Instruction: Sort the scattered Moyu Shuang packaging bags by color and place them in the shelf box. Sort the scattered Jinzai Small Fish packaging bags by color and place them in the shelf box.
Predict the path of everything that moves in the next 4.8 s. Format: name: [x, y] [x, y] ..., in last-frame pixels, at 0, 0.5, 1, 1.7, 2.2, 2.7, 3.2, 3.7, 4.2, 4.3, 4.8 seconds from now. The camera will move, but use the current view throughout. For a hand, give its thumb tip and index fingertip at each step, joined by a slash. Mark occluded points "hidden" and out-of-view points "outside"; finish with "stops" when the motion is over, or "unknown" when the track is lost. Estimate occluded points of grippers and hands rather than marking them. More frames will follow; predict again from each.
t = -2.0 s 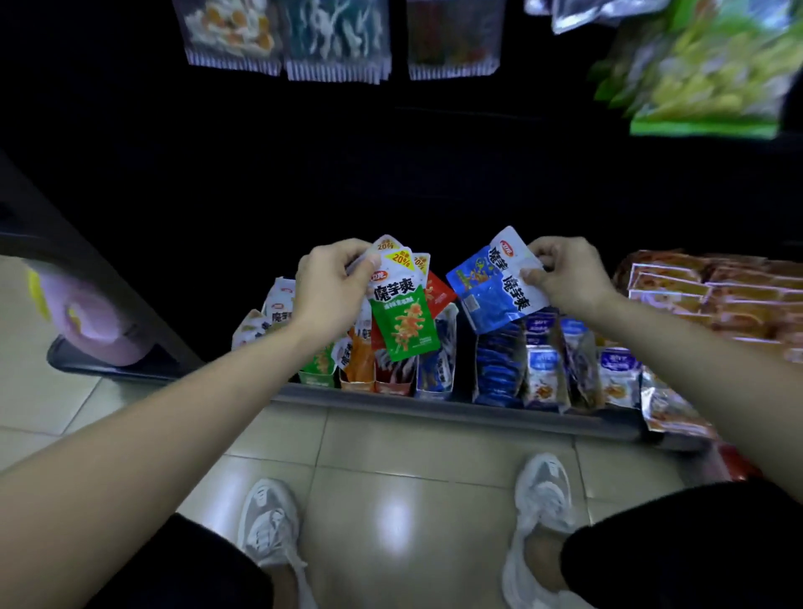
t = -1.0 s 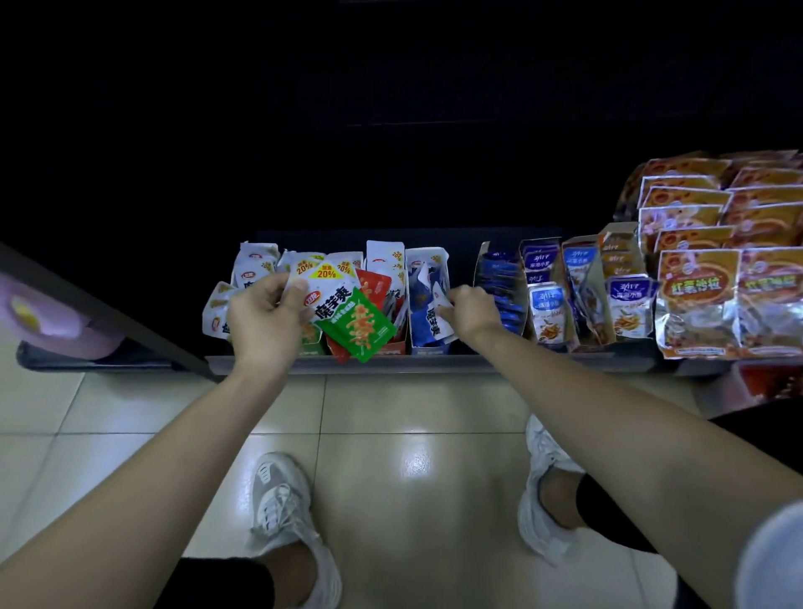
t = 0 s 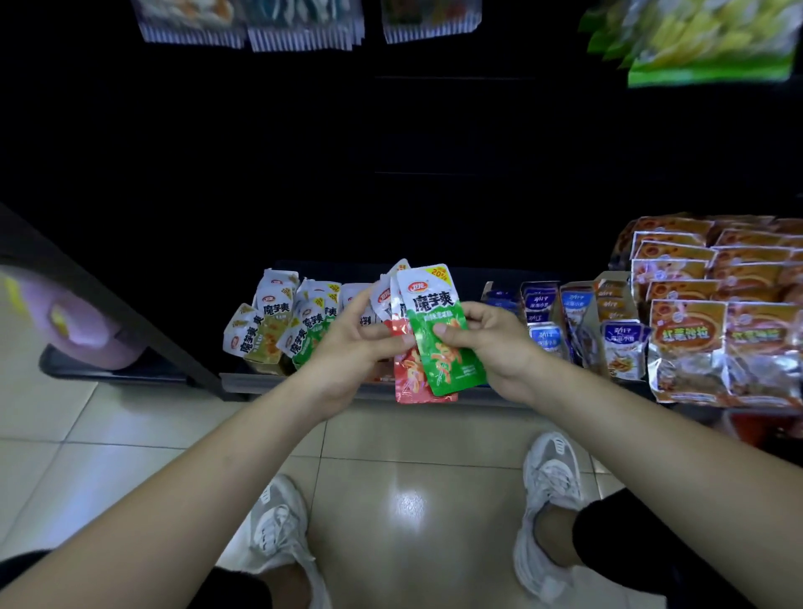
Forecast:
green Moyu Shuang packet: [439, 330] [465, 308] [478, 323] [468, 326] [385, 285] [310, 338] hidden hidden hidden hidden hidden
red Moyu Shuang packets: [404, 345] [336, 294] [387, 268] [399, 318] [398, 311] [398, 304] stops
left hand: [413, 340]/[399, 291] [337, 296]/[328, 295] [391, 278]/[380, 262] [399, 312]/[401, 311] [281, 344]/[275, 333] [278, 353]/[281, 348] [402, 314]/[410, 306] [492, 327]/[494, 320] [499, 303]/[501, 288] [498, 297]/[499, 290] [487, 286]/[489, 283]
right hand: [434, 330]/[434, 317] [471, 302]/[477, 302] [486, 319]/[480, 321] [473, 327]/[472, 324] [391, 286]/[390, 296] [360, 337]/[358, 316] [476, 325]/[471, 318] [558, 328]/[550, 309] [528, 321]/[528, 305] [523, 322]/[523, 312] [526, 336]/[525, 332]

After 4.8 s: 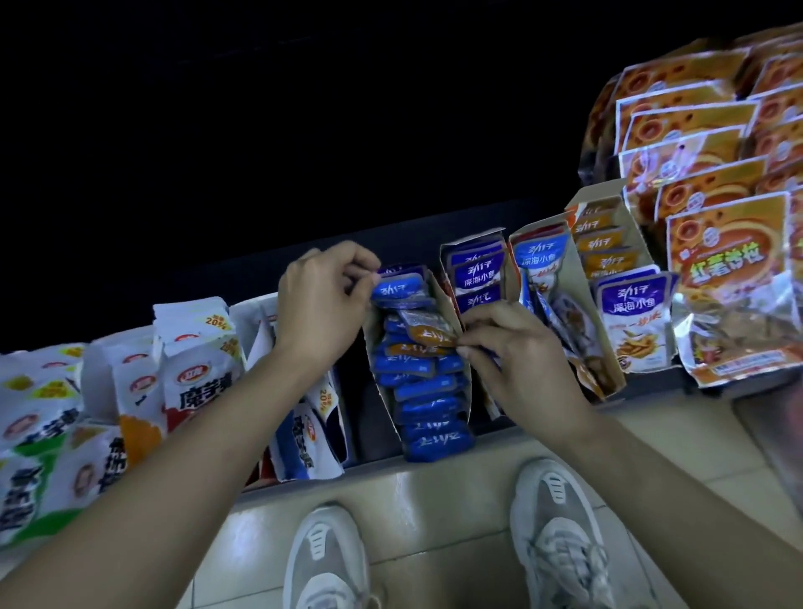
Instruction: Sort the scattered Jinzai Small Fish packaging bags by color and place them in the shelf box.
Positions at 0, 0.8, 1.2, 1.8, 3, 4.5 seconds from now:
purple Jinzai fish packet: [395, 271] [426, 263] [430, 290] [530, 235] [482, 246] [482, 246]
orange Jinzai fish packet: [428, 331] [458, 304] [460, 285] hidden hidden hidden
orange Jinzai fish packet: [412, 350] [412, 350] [412, 350] [442, 333] [445, 346] [671, 232]
left hand: [374, 270]/[377, 264] [403, 234]/[405, 232] [430, 264]/[421, 226] [410, 332]/[419, 326] [397, 294]/[393, 278] [464, 240]/[463, 240]
right hand: [467, 346]/[462, 339] [486, 313]/[499, 272] [476, 291]/[479, 283] [571, 252]/[562, 248] [464, 369]/[443, 342] [729, 239]/[710, 227]

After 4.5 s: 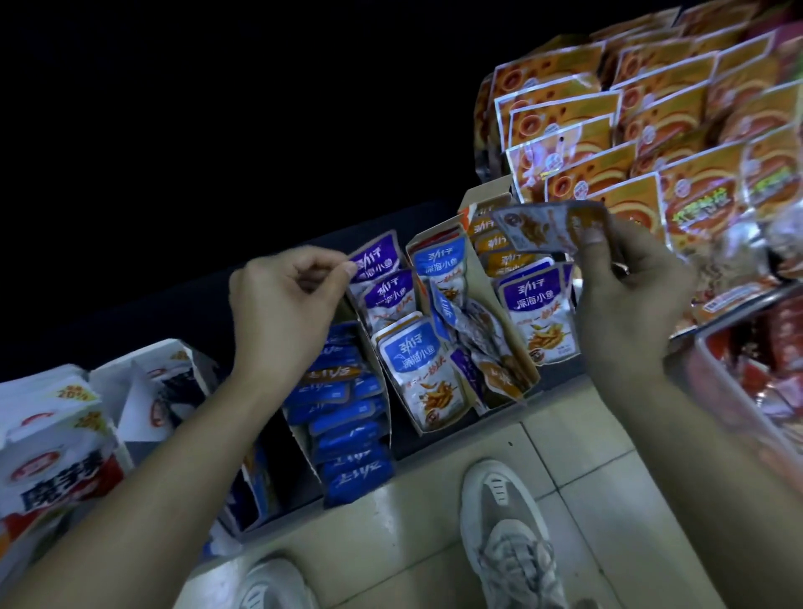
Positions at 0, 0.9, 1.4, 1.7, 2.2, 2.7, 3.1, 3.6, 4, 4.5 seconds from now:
orange Jinzai fish packet: [548, 227] [519, 229] [519, 229] [519, 229] [519, 229] [519, 229] [519, 229] [519, 229] hidden hidden
orange Jinzai fish packet: hidden [317, 338] [372, 326] [397, 311] [472, 273] [536, 242] [528, 248] [510, 250] [518, 241] [518, 241]
left hand: [349, 260]/[349, 260] [283, 335]/[294, 328] [319, 433]/[301, 374] [318, 388]/[300, 355] [300, 341]/[290, 338] [450, 365]/[422, 313] [433, 373]/[417, 333] [417, 399]/[409, 350] [362, 522]/[353, 440] [349, 432]/[330, 429]
right hand: [598, 228]/[583, 218] [395, 358]/[396, 317] [406, 329]/[402, 325] [429, 314]/[424, 313] unknown

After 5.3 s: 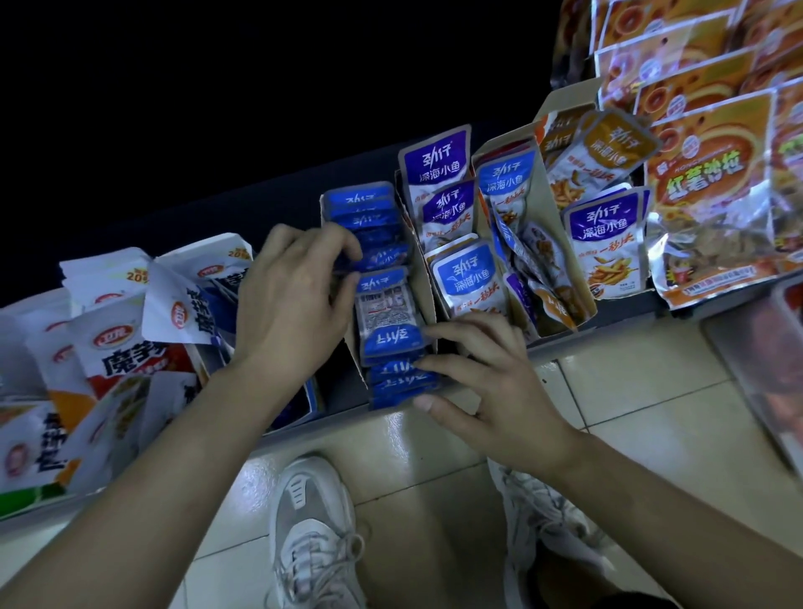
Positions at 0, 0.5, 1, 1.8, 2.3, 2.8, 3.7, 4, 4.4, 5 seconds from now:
bunch of orange Jinzai fish packets: hidden hidden hidden [486, 265] [486, 265] [517, 311] [498, 230] [572, 182] [627, 133] [584, 146]
pair of blue Jinzai fish packets: [469, 280] [469, 280] [464, 286] [511, 348] [505, 349] [510, 342] [490, 302] stops
left hand: [350, 275]/[344, 251] [373, 314]/[352, 297] [429, 305]/[426, 249] [467, 349]/[469, 341] [448, 287]/[447, 272] [477, 329]/[482, 316] [475, 252]/[473, 215] [466, 284]/[461, 237] [467, 281]/[473, 276] [463, 278]/[466, 274]
right hand: [417, 390]/[421, 356] [430, 382]/[436, 289] [472, 320]/[476, 236] [540, 355]/[553, 359] [534, 373]/[528, 352] [527, 350]/[523, 329] [513, 244]/[523, 238] [598, 195]/[597, 206] [655, 130]/[660, 141] [626, 126]/[619, 119]

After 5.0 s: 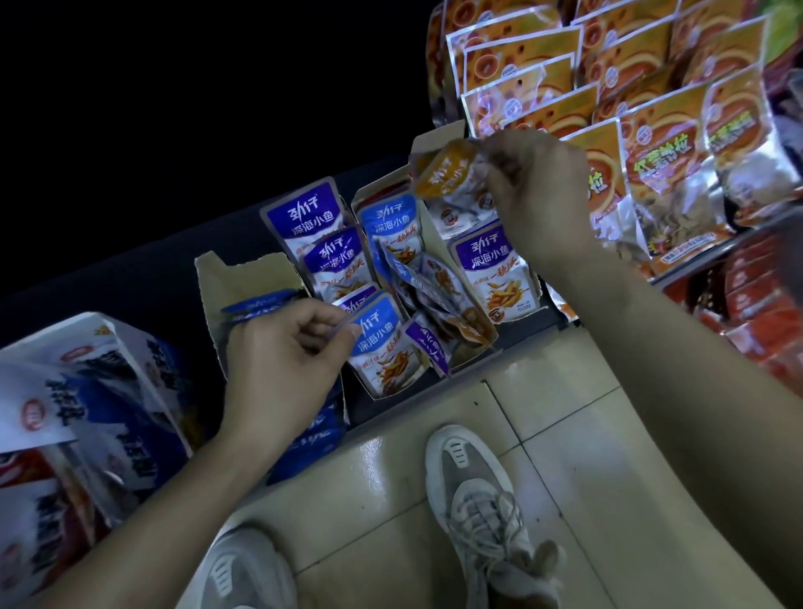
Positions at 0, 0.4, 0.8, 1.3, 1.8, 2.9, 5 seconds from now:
bunch of orange Jinzai fish packets: [454, 185] [456, 188] [441, 195] stops
pair of blue Jinzai fish packets: [381, 345] [325, 291] [216, 253] [118, 232] [204, 283] hidden hidden
blue Jinzai fish packet: hidden hidden hidden hidden hidden [423, 260] [297, 271]
left hand: [354, 325]/[352, 322] [278, 283]/[272, 279] [138, 264]/[126, 261] [46, 250]/[29, 234] [159, 289]/[162, 274] [364, 292]/[369, 243] unknown
right hand: [487, 164]/[482, 157] [476, 196]/[491, 149] [333, 324]/[336, 261] [319, 375]/[303, 296] [319, 380]/[306, 303] [403, 287]/[412, 257] unknown

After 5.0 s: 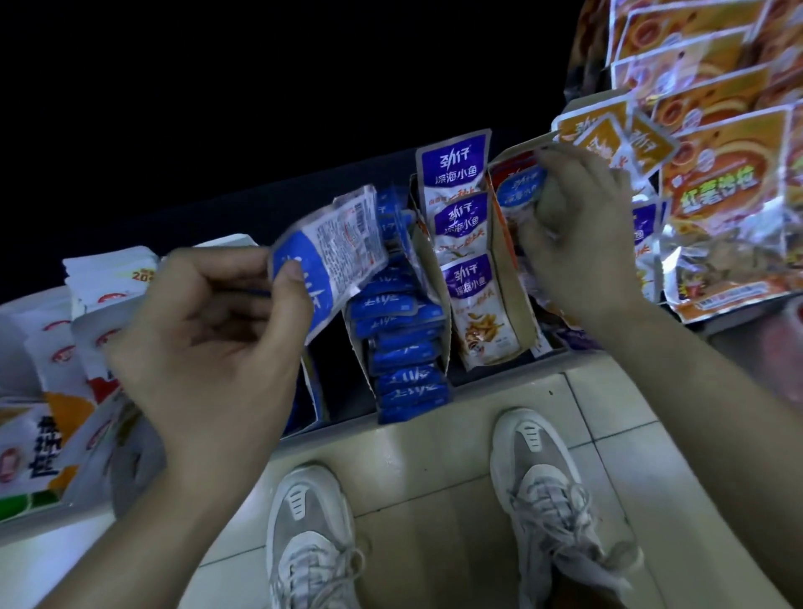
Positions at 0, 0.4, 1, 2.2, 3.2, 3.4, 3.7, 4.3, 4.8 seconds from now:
blue Jinzai fish packet: hidden [391, 274] [388, 260] [348, 280] [411, 307] hidden hidden hidden hidden
blue Jinzai fish packet: hidden hidden [533, 216] [461, 281] [444, 282] [422, 302] hidden hidden hidden

